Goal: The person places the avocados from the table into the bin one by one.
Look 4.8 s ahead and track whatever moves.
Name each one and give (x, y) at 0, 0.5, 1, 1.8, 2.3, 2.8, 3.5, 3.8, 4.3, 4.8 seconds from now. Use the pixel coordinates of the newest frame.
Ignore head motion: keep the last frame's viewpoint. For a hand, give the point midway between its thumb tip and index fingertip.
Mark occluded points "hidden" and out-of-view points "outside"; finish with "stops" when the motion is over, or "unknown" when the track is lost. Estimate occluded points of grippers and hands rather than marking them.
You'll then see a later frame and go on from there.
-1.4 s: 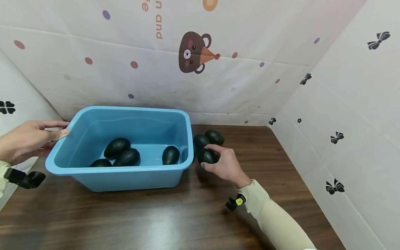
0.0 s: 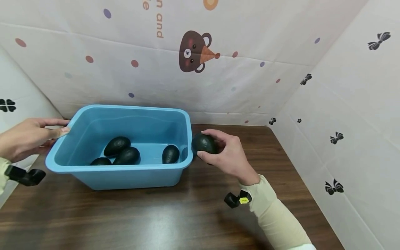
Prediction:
dark green avocado: (204, 144) (201, 141) (192, 138) (177, 134) (174, 133) (173, 132) (167, 129) (163, 128) (155, 124) (146, 120)
right hand: (202, 144) (198, 141) (188, 137) (173, 133) (168, 134) (167, 133) (161, 130) (157, 129) (148, 126) (140, 122)

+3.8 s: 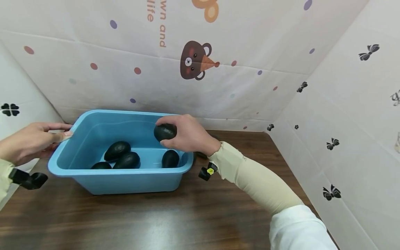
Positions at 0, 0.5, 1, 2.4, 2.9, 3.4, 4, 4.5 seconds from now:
dark green avocado: (165, 133) (157, 129) (149, 125) (137, 128) (135, 128) (134, 129) (151, 162) (151, 162)
right hand: (159, 133) (150, 130) (142, 126) (131, 128) (129, 128) (128, 130) (132, 116) (152, 111)

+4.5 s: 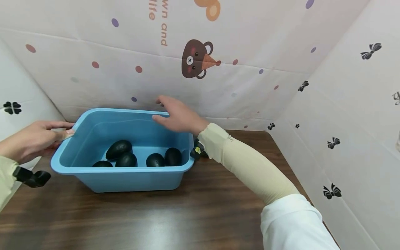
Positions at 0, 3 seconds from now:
right hand: (153, 109) (211, 141)

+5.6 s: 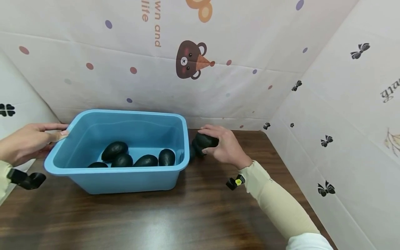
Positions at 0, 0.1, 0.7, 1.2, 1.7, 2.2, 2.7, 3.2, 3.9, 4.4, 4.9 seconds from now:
dark green avocado: (207, 140) (206, 140) (196, 139) (179, 136) (160, 127) (147, 120) (137, 115) (135, 117) (139, 127) (138, 130) (129, 140)
right hand: (201, 142) (199, 141) (188, 141) (171, 138) (152, 128) (139, 121) (129, 115) (127, 112) (127, 113) (126, 116) (127, 110)

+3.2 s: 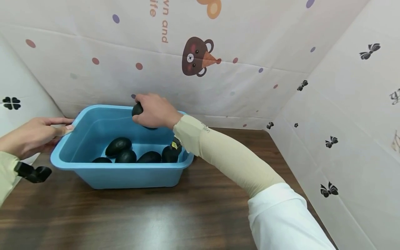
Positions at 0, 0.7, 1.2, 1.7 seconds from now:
dark green avocado: (141, 114) (144, 124) (143, 127) (134, 136)

